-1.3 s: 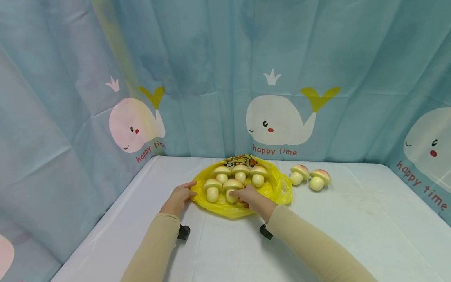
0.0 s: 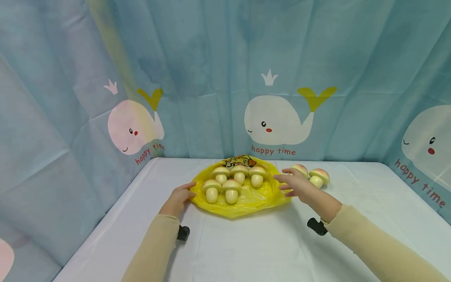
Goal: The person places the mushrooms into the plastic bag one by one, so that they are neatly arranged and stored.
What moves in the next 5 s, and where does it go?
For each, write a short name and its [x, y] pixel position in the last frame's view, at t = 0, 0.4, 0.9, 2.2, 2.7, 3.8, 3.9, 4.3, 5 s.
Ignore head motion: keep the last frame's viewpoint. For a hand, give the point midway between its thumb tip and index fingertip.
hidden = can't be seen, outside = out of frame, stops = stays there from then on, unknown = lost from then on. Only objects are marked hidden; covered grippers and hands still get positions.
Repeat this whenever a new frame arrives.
right hand: [275, 175] [289, 170] [300, 165] [316, 168] [315, 172] [317, 173] [317, 173] [316, 173] [309, 174]

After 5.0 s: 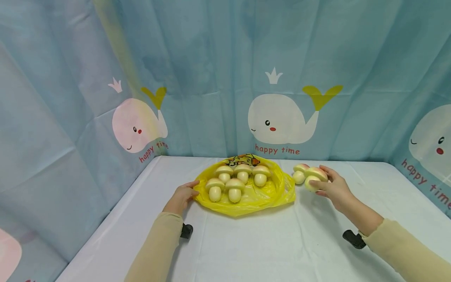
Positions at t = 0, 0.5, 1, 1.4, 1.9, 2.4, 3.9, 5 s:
toy mushroom with pinkish cap: [315, 179] [303, 183] [293, 185] [287, 186] [276, 186] [266, 184] [256, 192] [255, 192]
right hand: [313, 174] [302, 179] [291, 179] [284, 180] [273, 180] [263, 179] [251, 188] [264, 182]

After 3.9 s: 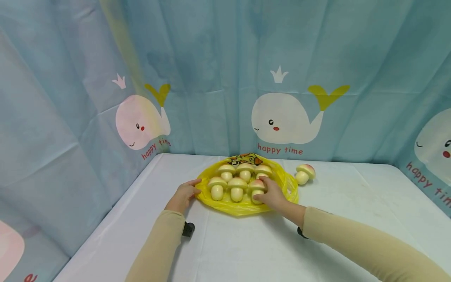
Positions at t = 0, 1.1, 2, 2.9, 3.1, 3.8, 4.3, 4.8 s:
right hand: [253, 187] [267, 182] [293, 169] [300, 167] stops

